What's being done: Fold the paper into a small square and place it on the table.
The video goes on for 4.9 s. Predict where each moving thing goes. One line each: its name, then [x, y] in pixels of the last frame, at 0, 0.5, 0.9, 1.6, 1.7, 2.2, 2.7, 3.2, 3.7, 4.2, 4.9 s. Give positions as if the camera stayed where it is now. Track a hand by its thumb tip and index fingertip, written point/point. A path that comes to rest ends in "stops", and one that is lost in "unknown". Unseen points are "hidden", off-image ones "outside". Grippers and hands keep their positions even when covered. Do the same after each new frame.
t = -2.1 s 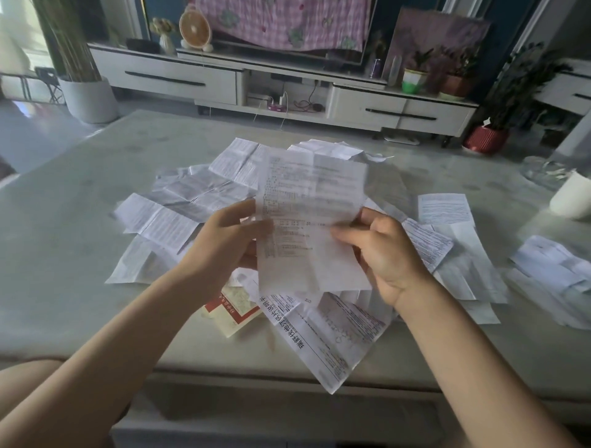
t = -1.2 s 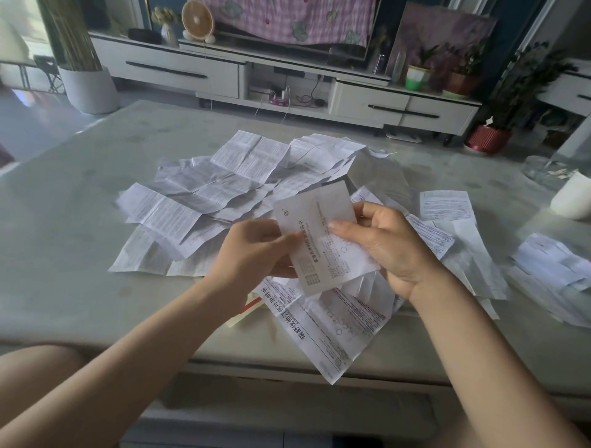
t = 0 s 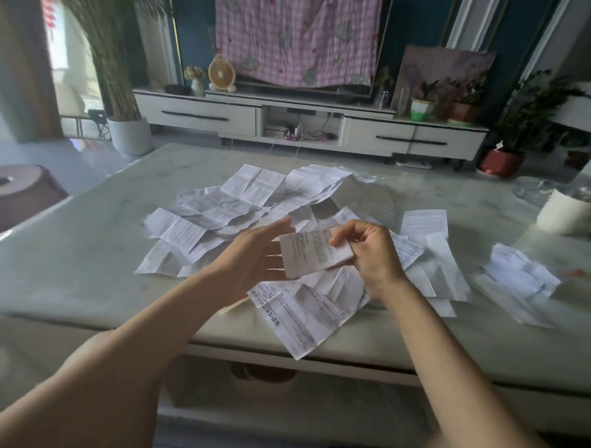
small white printed leaflet: [315, 251] [331, 245] [360, 267] [491, 269] [498, 289] [491, 293] [508, 299] stops
white leaflet with red edges: [334, 286] [334, 286] [334, 286] [334, 286] [334, 286] [334, 286] [343, 268] [377, 213] [351, 234] [358, 255] [364, 227]
left hand: [292, 224]/[301, 234] [329, 227]/[343, 228] [363, 241]/[373, 250] [380, 237]/[395, 245] [382, 237]/[398, 244] [338, 253]/[356, 244] [332, 293]/[334, 269] [358, 188]/[348, 188] [342, 221]/[344, 228] [333, 213]/[347, 225] [352, 237]/[351, 235]
right hand: [331, 245]/[330, 249] [359, 227]/[345, 231] [373, 243]/[372, 245] [523, 273]/[524, 272] [535, 297]/[534, 299] [519, 267]/[504, 264] [385, 259]/[359, 245] [379, 218]/[376, 216] [357, 236]/[353, 222] [372, 239]/[369, 234] [372, 231]/[373, 230]

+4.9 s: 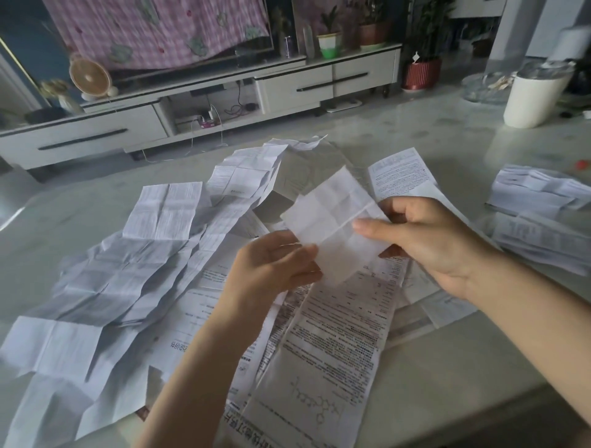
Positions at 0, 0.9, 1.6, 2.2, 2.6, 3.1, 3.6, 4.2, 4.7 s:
white leaflet with red edges: [336, 225] [348, 291] [301, 297] [339, 240] [336, 260] [344, 279] [342, 273] [536, 190] [567, 228]
left hand: [327, 252]/[324, 250] [320, 247]/[329, 256] [291, 239]/[297, 246] [305, 241]/[316, 245] [300, 230]/[314, 243] [325, 256]/[334, 260] [318, 255]/[327, 258] [305, 246]/[320, 245] [321, 255]/[342, 241]
right hand: [350, 227]/[351, 223] [336, 258]/[348, 275] [376, 240]/[358, 247] [352, 239]/[341, 229] [374, 241]/[349, 251] [336, 256]/[329, 256] [370, 250]/[365, 250] [569, 195]/[588, 187] [581, 216]/[588, 208]

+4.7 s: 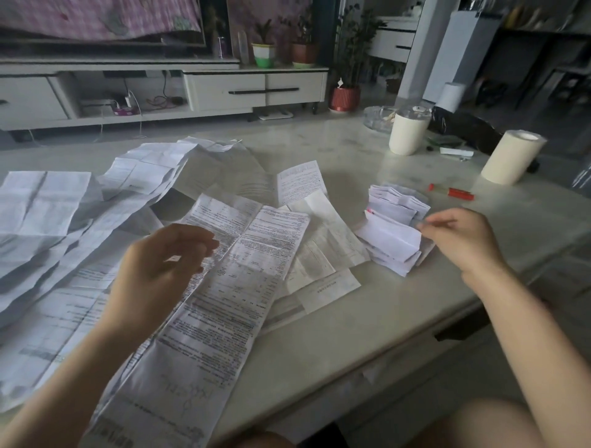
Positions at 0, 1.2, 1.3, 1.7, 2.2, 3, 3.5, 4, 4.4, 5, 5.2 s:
large densely printed leaflet: [214, 305] [247, 248] [274, 212] [271, 189] [205, 222] [182, 247] [194, 241] [207, 240] [212, 262] [175, 241] [170, 242]
left hand: [202, 249]/[221, 237] [187, 260]/[199, 241] [185, 245]/[186, 225] [169, 217]/[202, 215] [145, 231]/[166, 229] [174, 268]/[182, 229] [172, 243]/[181, 236] [176, 248]/[184, 239] [154, 230]/[169, 224] [187, 248]/[193, 227] [183, 256]/[188, 231]
right hand: [417, 224]/[421, 218] [303, 223]/[281, 210] [325, 206]/[310, 185] [326, 199]/[327, 175] [293, 237]/[244, 197] [236, 212]/[229, 221] [227, 224]/[228, 210] [243, 232]/[234, 224] [268, 239]/[263, 238] [254, 260]/[211, 234] [220, 237]/[209, 227]

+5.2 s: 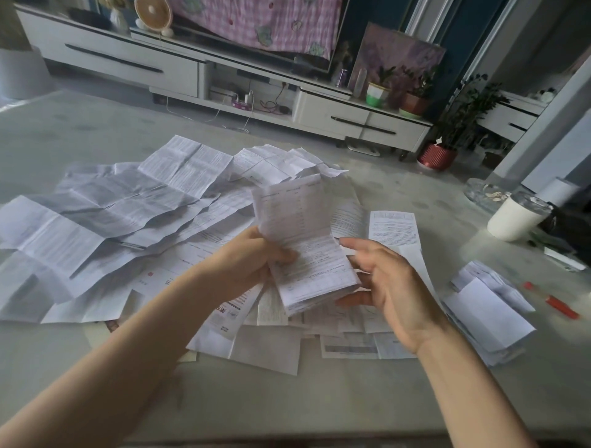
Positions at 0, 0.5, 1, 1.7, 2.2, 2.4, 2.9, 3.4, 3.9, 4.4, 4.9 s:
large densely printed leaflet: [304, 245] [308, 260] [332, 277] [332, 255] [369, 257] [401, 288] [431, 312] outside outside [515, 289] [501, 292]
left hand: [296, 258]/[311, 240] [314, 239]/[324, 240] [303, 232]/[319, 241] [328, 272]/[339, 262] [352, 254]/[353, 258] [367, 266]/[374, 283] [407, 253]/[389, 287] [478, 266]/[486, 275] [483, 262]/[467, 262] [482, 255]/[489, 255] [476, 281]/[480, 272]
right hand: [344, 258]/[330, 244] [328, 263]/[325, 264] [356, 271]/[352, 269] [335, 281]/[339, 274] [357, 283]/[365, 274] [390, 251]/[391, 264] [428, 266]/[426, 296] outside outside [520, 300]/[539, 317] [498, 299]/[493, 299]

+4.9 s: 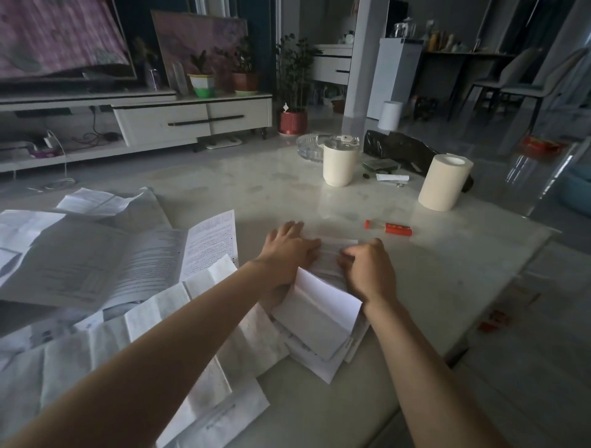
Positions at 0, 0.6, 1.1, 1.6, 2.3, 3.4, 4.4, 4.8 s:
white leaflet with red edges: [317, 312] [322, 329] [301, 324] stops
large densely printed leaflet: [330, 257] [323, 256] [326, 245] stops
long thin off-white leaflet: [139, 346] [139, 346] [139, 346] [156, 349] outside outside outside outside
left hand: [316, 250]/[320, 236] [313, 324]/[327, 293] [275, 257]/[298, 245] outside/[206, 310] outside unknown
right hand: [343, 256]/[341, 256] [345, 257]/[339, 253] [365, 235]/[355, 232] [279, 268]/[260, 270] [27, 294]/[104, 220] unknown

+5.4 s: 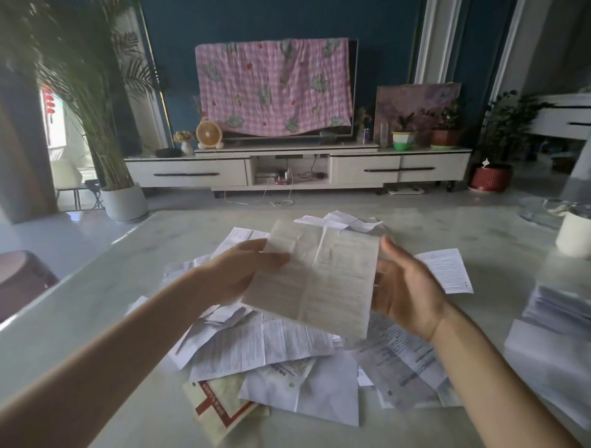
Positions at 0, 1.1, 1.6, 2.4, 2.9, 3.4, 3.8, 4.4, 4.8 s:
long thin off-white leaflet: [314, 277] [337, 281] [338, 305] [354, 344] [336, 346] [367, 300] [388, 323] [404, 316] [423, 316]
left hand: [289, 260]/[297, 257] [310, 267]/[319, 269] [298, 272]/[315, 277] [341, 277]/[336, 300] [336, 276]/[318, 296] [360, 296]/[364, 306] [352, 300]/[376, 295] [397, 306]/[409, 322] [417, 281]/[406, 305]
right hand: [366, 247]/[341, 255] [354, 291]/[345, 281] [384, 308]/[381, 307] [343, 299]/[348, 311] [360, 329]/[354, 323] [374, 287]/[371, 297] [408, 316]/[407, 307] [406, 312]/[410, 308] [435, 312]/[433, 319]

